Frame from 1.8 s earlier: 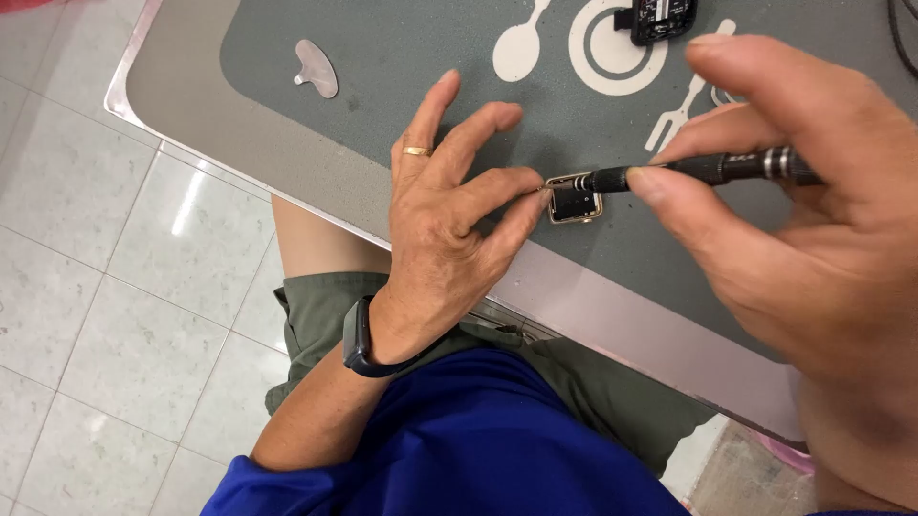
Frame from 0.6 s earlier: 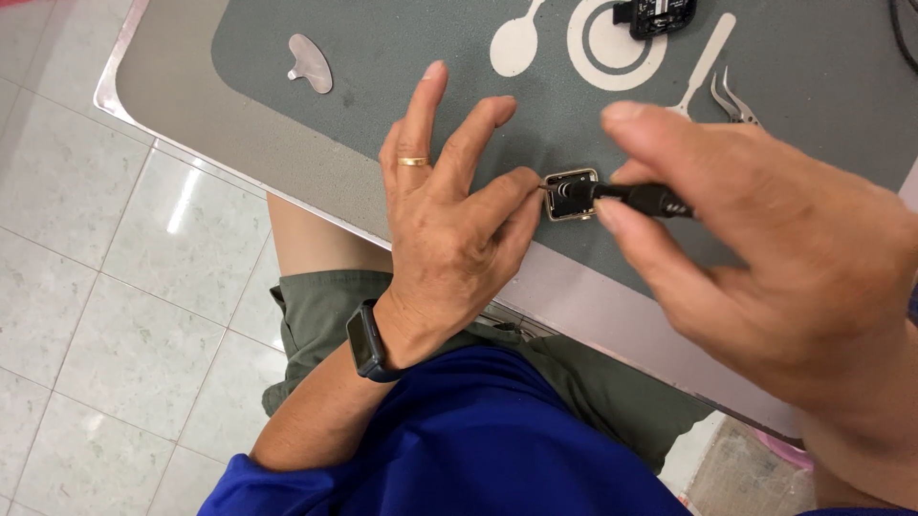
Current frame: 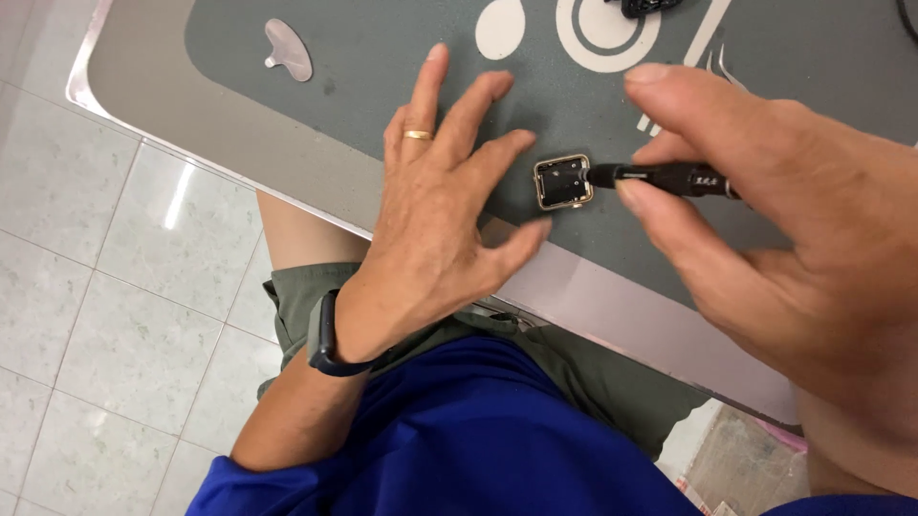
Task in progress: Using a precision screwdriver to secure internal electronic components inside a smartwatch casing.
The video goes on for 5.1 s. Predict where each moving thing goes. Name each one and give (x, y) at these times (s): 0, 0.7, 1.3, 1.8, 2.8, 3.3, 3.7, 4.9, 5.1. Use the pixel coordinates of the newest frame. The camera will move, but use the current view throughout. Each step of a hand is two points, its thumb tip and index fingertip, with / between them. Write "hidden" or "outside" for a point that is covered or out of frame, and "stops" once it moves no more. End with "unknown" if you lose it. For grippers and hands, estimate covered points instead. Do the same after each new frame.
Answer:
black precision screwdriver: (654, 178) (623, 179) (616, 180) (618, 180) (621, 163) (609, 178) (618, 168) (616, 167) (607, 178)
left hand: (545, 217)/(530, 143) (565, 200)/(549, 155) (565, 199)/(547, 154) (566, 201)/(550, 155) (563, 205)/(545, 154) (563, 199)/(550, 155) (563, 202)/(546, 156) stops
right hand: (601, 148)/(604, 107) (618, 148)/(596, 104) (624, 139)/(587, 110) (593, 136)/(585, 109) (573, 145)/(569, 99) (604, 168)/(563, 118) (584, 148)/(568, 114) (567, 142)/(580, 96) (576, 144)/(570, 130)

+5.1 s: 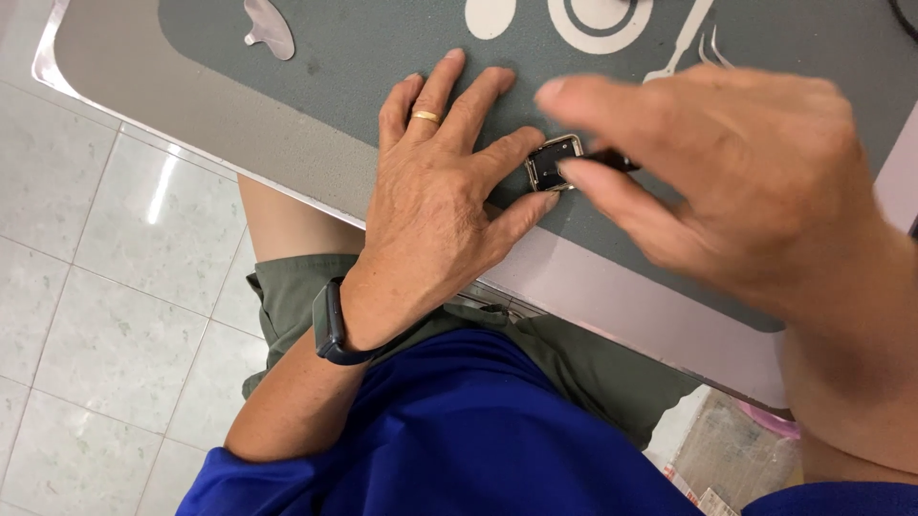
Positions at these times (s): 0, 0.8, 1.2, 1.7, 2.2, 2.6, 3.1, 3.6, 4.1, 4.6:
black precision screwdriver: (602, 159) (575, 172) (614, 155) (572, 169) (561, 177) (616, 149) (602, 148) (587, 147) (573, 146) (608, 152)
left hand: (550, 191)/(535, 141) (553, 193)/(535, 135) (551, 194)/(533, 142) (550, 193)/(538, 133) (550, 190)/(535, 142) (554, 185)/(544, 128) (554, 184)/(536, 130) (551, 186)/(534, 134) (550, 186)/(542, 121) (552, 186)/(538, 133)
right hand: (571, 124)/(565, 109) (592, 152)/(543, 127) (568, 122)/(566, 97) (579, 147)/(548, 127) (594, 152)/(547, 141) (575, 113)/(566, 95) (570, 129)/(550, 124) (586, 154)/(533, 133) (581, 128)/(546, 92) (558, 111)/(563, 80)

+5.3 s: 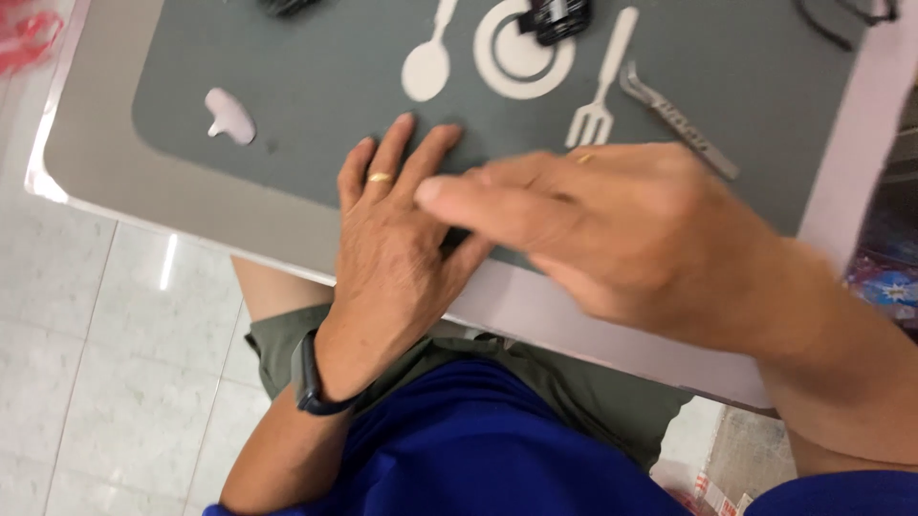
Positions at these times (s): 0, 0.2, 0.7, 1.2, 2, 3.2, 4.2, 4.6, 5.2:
left hand: (496, 218)/(470, 177) (500, 222)/(470, 202) (490, 211)/(471, 185) (500, 218)/(475, 179) (493, 217)/(465, 169) (503, 212)/(491, 162) (510, 211)/(489, 157) (509, 215)/(487, 169) (501, 216)/(477, 177)
right hand: (498, 205)/(444, 193) (511, 175)/(434, 161) (533, 185)/(437, 195) (508, 151)/(475, 152) (510, 184)/(441, 190) (475, 182)/(464, 150) (503, 179)/(480, 163) (535, 152)/(484, 121) (501, 168)/(460, 162)

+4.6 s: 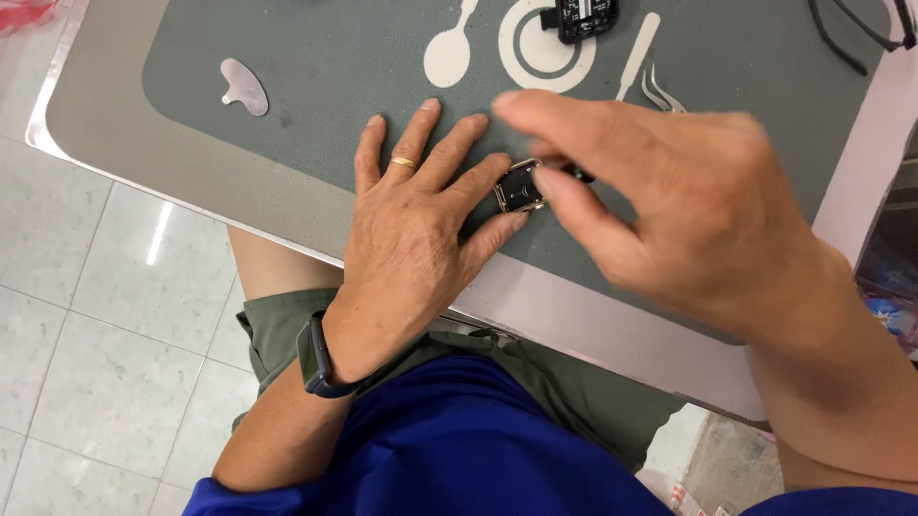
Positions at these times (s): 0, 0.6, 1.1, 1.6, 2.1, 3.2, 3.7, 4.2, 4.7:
black precision screwdriver: (574, 173) hidden hidden hidden (527, 211) (580, 187) (563, 201) (561, 205) (576, 201)
left hand: (521, 211)/(503, 163) (514, 211)/(493, 170) (508, 205)/(491, 151) (518, 225)/(501, 177) (526, 223)/(515, 161) (524, 231)/(508, 179) (521, 229)/(501, 181) (525, 233)/(508, 181) (528, 230)/(513, 178)
right hand: (558, 148)/(512, 111) (529, 159)/(487, 150) (550, 186)/(459, 165) (589, 148)/(505, 154) (544, 176)/(496, 159) (548, 161)/(534, 131) (570, 177)/(525, 157) (564, 190)/(502, 155) (534, 185)/(534, 143)

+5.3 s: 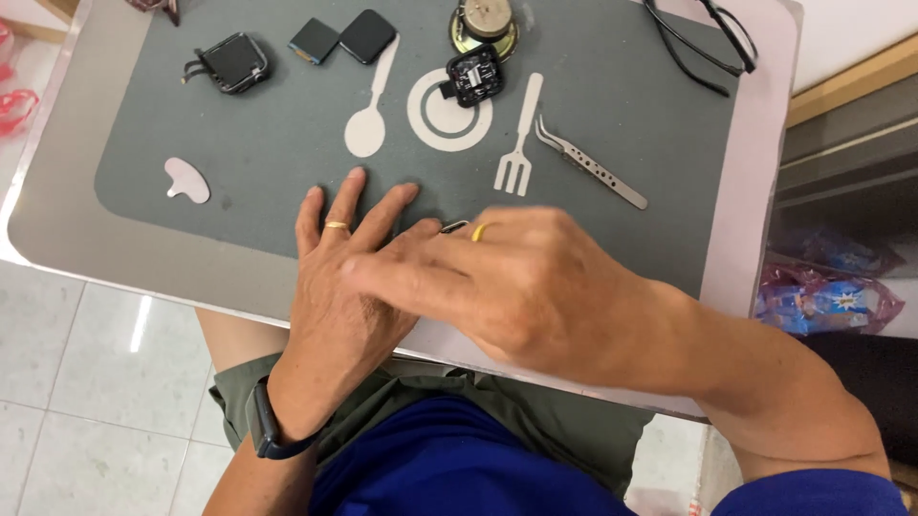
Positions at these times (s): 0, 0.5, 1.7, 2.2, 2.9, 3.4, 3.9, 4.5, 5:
black precision screwdriver: hidden hidden (470, 227) (457, 250) (477, 231) (471, 229) (461, 241) (466, 231) (471, 222)
right hand: (432, 242)/(354, 267) (442, 217)/(415, 257) (470, 212)/(413, 174) (454, 225)/(420, 231) (459, 221)/(423, 188) (477, 222)/(410, 185) (448, 218)/(419, 213) (420, 237)/(378, 212) (451, 200)/(405, 176)

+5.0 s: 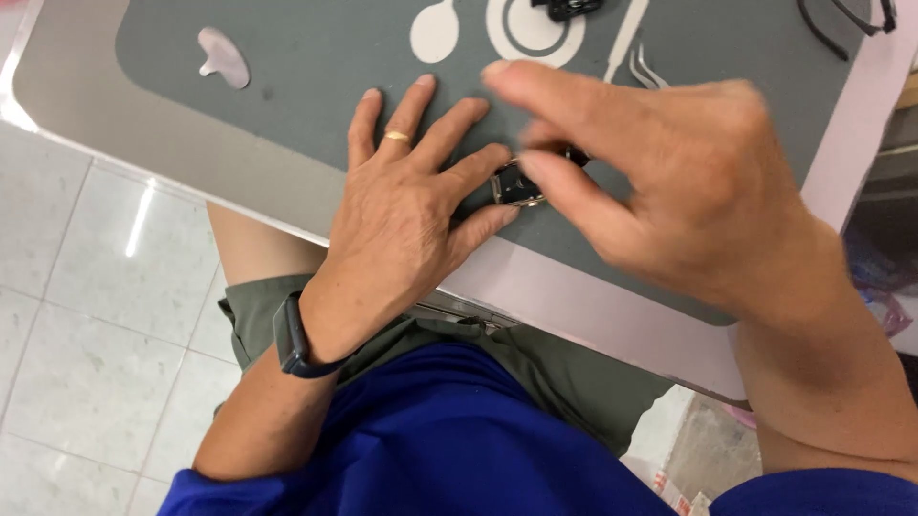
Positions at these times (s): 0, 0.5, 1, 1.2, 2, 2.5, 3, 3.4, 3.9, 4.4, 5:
black precision screwdriver: (569, 156) (569, 168) (570, 158) (566, 168) (573, 154) (568, 162) (556, 171) (566, 157) (569, 158) (559, 165) (558, 165)
right hand: (546, 128)/(508, 85) (569, 147)/(519, 96) (560, 148)/(512, 84) (547, 139)/(518, 123) (560, 155)/(512, 88) (522, 137)/(518, 109) (534, 151)/(501, 115) (526, 140)/(516, 94) (530, 130)/(516, 108) (556, 155)/(511, 107) (560, 143)/(509, 110)

